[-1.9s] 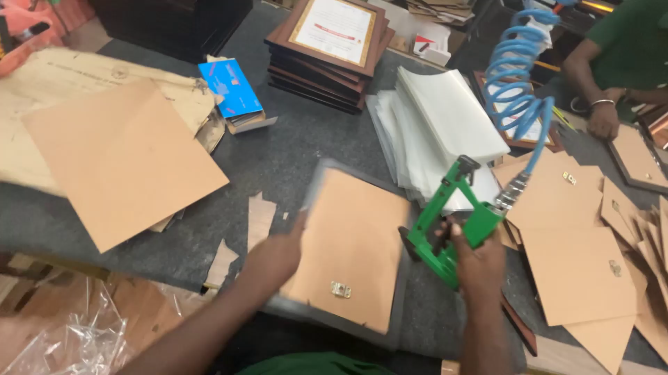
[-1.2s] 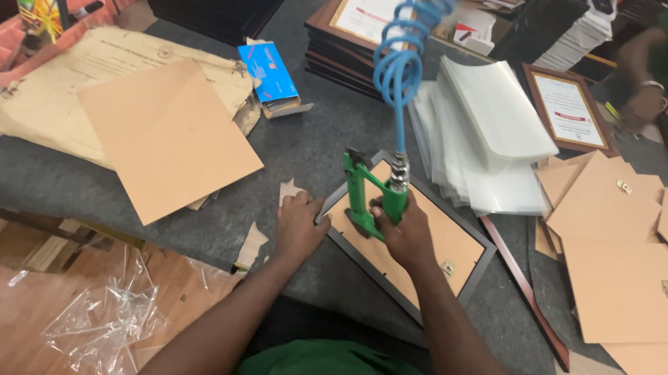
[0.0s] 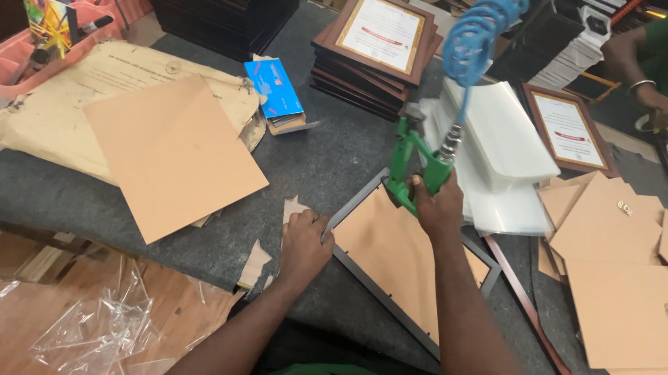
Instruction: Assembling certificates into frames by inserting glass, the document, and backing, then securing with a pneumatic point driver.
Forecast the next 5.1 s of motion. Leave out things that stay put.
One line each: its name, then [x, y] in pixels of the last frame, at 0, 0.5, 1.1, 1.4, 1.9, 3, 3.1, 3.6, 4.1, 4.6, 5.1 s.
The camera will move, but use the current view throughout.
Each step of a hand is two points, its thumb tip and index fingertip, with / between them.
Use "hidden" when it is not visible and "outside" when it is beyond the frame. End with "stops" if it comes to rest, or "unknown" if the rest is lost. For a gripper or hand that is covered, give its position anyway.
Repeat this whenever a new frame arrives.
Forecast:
green pneumatic point driver: [417, 165] [436, 226] [470, 250] [398, 250] [398, 257] [439, 206] [441, 189] [448, 187] [520, 316] [506, 329] hidden
brown frame with certificate and backing: [407, 260] [396, 264] [365, 273] [413, 290] [413, 291] [410, 284] [411, 286] [411, 287] [418, 296] [428, 244] [417, 249]
left hand: [330, 234]/[327, 217] [357, 206]/[346, 198] [317, 285]/[303, 260] [328, 295]/[326, 286] [344, 288]/[337, 264] [338, 280]/[337, 261] [338, 280]/[337, 261] [339, 280]/[337, 259] [377, 364]/[403, 323] [316, 279]/[325, 254] [297, 215]/[312, 212]
right hand: [415, 178]/[428, 168] [442, 236]/[451, 226] [479, 267]/[492, 260] [404, 269]/[410, 258] [394, 282]/[401, 268] [440, 222]/[450, 211] [444, 205]/[455, 195] [457, 193]/[465, 188] [543, 309]/[534, 305] [548, 315]/[553, 313] [514, 252]/[493, 236]

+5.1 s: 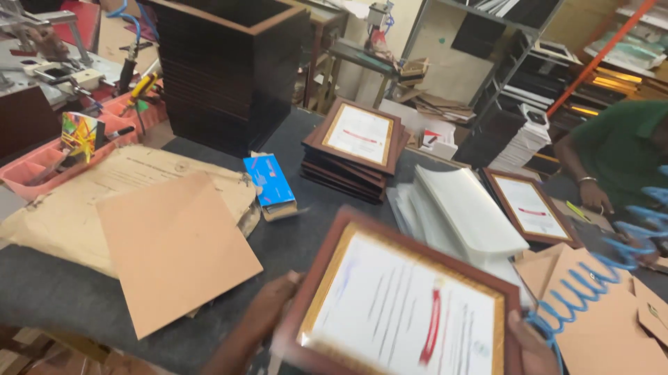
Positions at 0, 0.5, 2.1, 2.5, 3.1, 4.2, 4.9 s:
brown frame with certificate and backing: [405, 310] [392, 129] [369, 126] stops
empty frame with dark back: [224, 8] [224, 8] outside outside [350, 331] [363, 318] [361, 318]
left hand: [294, 283]/[308, 280] [330, 294]/[319, 280] [271, 33]/[269, 19] [263, 7]/[266, 1] [332, 250]/[333, 237] outside/[370, 369] outside
right hand: [498, 312]/[478, 297] [423, 160]/[422, 154] unknown

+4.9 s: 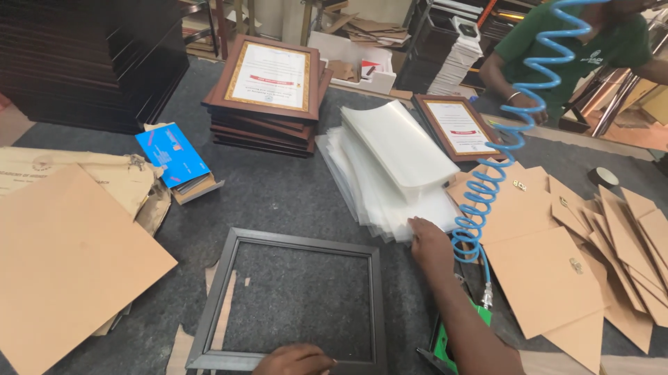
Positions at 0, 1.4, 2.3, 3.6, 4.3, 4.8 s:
clear glazing sheet: [405, 203] [350, 278] [340, 263] [339, 261] [337, 266] [332, 266]
left hand: [327, 373]/[328, 364] outside [419, 282]/[422, 276] [424, 281]/[421, 283] [417, 280]/[406, 280] [405, 284]/[400, 282]
right hand: [417, 232]/[411, 219] [417, 274]/[416, 259] [434, 288]/[434, 263] [430, 294]/[429, 270] [424, 295]/[422, 271] [427, 292]/[415, 278]

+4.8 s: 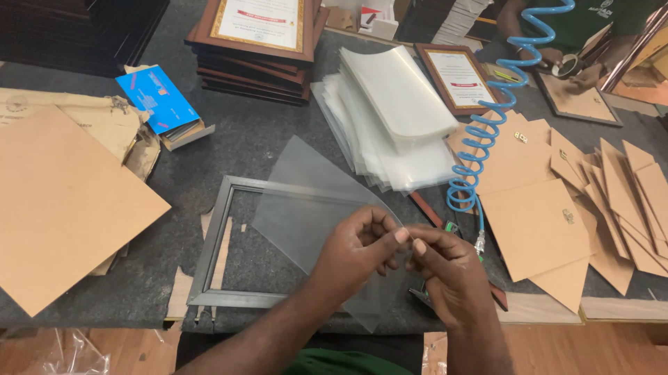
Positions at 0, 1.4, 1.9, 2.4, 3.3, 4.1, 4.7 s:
clear glazing sheet: [326, 217] [337, 212] [338, 212] [337, 213] [336, 220] [330, 221] [333, 231]
thin clear protective film: hidden hidden hidden hidden hidden [388, 251] [382, 238]
left hand: [401, 234]/[394, 233] [383, 264]/[370, 255] [383, 269]/[370, 257] [381, 261]/[369, 251] [380, 260]/[369, 251] [380, 254]/[378, 246] [349, 245]/[366, 241]
right hand: [421, 243]/[409, 230] [403, 262]/[397, 252] [390, 264]/[394, 255] [395, 261]/[390, 256] [398, 256]/[392, 259] [395, 247]/[394, 246] [409, 242]/[406, 230]

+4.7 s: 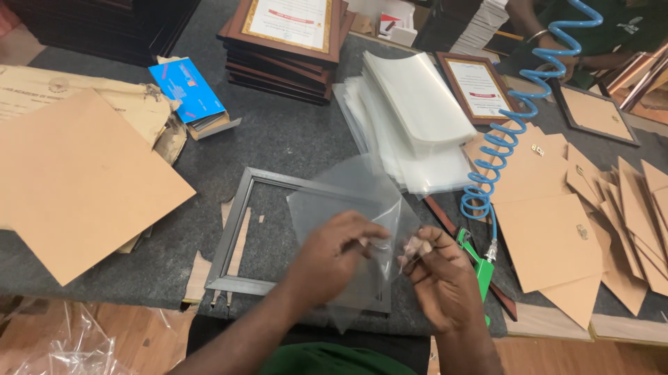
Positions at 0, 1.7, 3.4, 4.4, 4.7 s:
clear glazing sheet: [350, 229] [249, 168] hidden [320, 243] [315, 243]
thin clear protective film: hidden [237, 131] outside hidden hidden
left hand: [366, 244]/[383, 241] [217, 133]/[237, 128] [89, 311]/[94, 301] [238, 261]/[236, 242] [237, 261]/[236, 242]
right hand: [423, 246]/[421, 234] [536, 275]/[548, 250] unknown

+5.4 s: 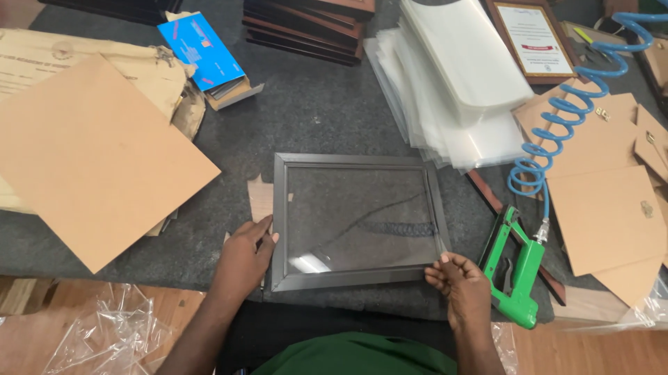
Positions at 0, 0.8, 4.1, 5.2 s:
tan backing board: [99, 159] [99, 159] [15, 137] hidden
left hand: [275, 235]/[271, 216] outside/[343, 358] outside [228, 194]/[228, 177]
right hand: [445, 259]/[442, 256] [518, 247]/[511, 244] unknown

